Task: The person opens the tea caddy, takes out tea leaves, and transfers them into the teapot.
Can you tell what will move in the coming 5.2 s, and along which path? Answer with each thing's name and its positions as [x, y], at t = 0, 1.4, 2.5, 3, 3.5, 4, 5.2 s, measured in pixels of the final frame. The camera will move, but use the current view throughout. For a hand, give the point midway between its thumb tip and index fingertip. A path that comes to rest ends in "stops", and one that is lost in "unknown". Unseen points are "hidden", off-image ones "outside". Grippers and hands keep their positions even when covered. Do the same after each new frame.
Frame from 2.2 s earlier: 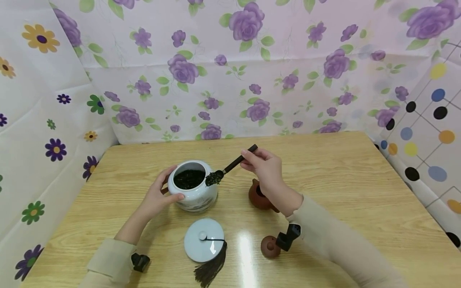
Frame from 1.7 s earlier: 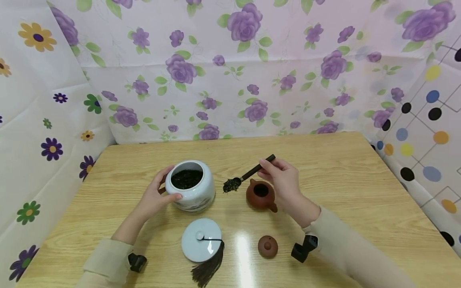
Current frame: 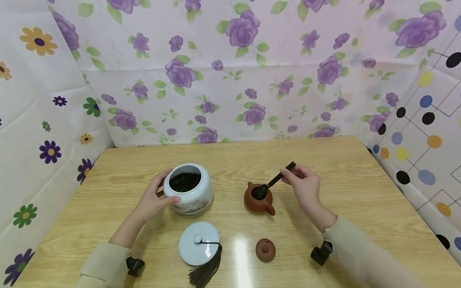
dark wooden tea scoop: [274, 180] [269, 169] [227, 159] [211, 162] [200, 169] [198, 171] [204, 172]
right hand: [279, 168] [272, 157] [233, 149] [216, 151] [202, 159] [193, 165] [207, 160]

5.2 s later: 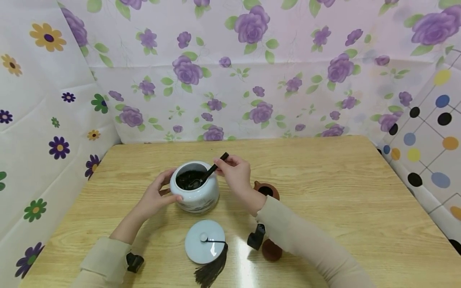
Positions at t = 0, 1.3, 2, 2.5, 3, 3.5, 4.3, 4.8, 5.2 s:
dark wooden tea scoop: [211, 170] [227, 170] [250, 178] [269, 184] [289, 184] [289, 182] [285, 180] [294, 179] [304, 185]
right hand: [213, 159] [236, 157] [260, 165] [279, 172] [299, 174] [293, 170] [289, 170] [297, 165] [306, 169]

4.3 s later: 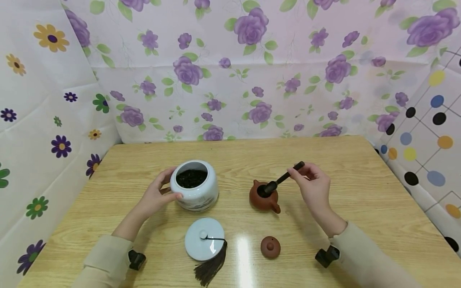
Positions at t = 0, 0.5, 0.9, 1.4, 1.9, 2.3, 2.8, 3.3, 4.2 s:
dark wooden tea scoop: [283, 178] [293, 177] [302, 183] [309, 199] [317, 211] [319, 218] stops
left hand: [179, 179] [179, 179] [179, 179] [179, 179] [179, 179] [179, 179] [179, 179] [179, 179] [197, 184]
right hand: [287, 169] [296, 164] [304, 168] [307, 182] [310, 192] [311, 197] [311, 198] [310, 199] [298, 178]

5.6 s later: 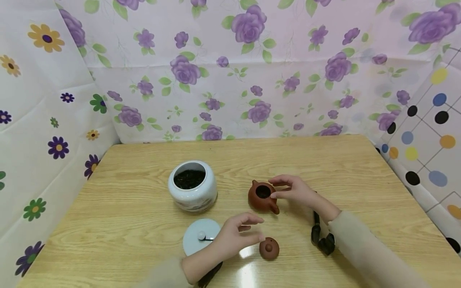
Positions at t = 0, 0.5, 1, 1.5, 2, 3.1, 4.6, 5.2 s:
brown clay teapot lid: [269, 249] [269, 249] [269, 249] [269, 248] [268, 249] [262, 203] [265, 190] [265, 191]
left hand: [260, 226] [269, 239] [270, 244] [269, 245] [267, 245] [260, 199] [263, 186] [262, 187]

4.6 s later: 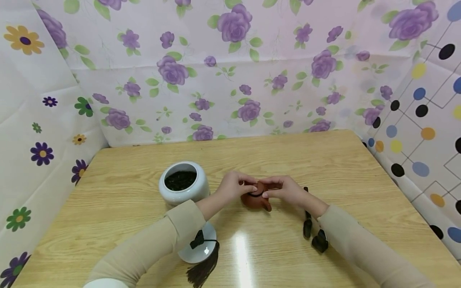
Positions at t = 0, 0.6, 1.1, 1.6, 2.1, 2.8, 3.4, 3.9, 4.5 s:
left hand: [255, 184] [254, 185] [249, 183] [233, 173] [210, 160] [185, 165] [175, 174] [175, 178] [174, 180]
right hand: [257, 186] [257, 185] [256, 182] [251, 180] [236, 189] [206, 208] [192, 229] [191, 238] [192, 237]

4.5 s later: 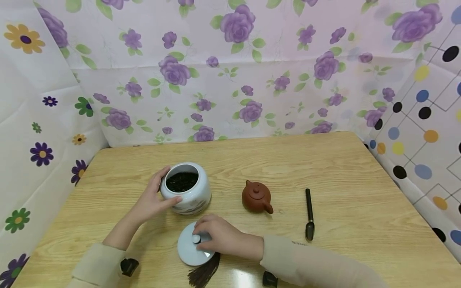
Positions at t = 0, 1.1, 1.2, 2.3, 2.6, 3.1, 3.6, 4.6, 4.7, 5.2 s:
white porcelain caddy lid with tassel: [197, 243] [203, 235] [205, 234] [214, 203] [211, 193] [194, 182] [185, 175] [180, 176] stops
right hand: [194, 239] [199, 229] [201, 228] [210, 199] [207, 190] [192, 177] [182, 170] [176, 169] [176, 169] [191, 167]

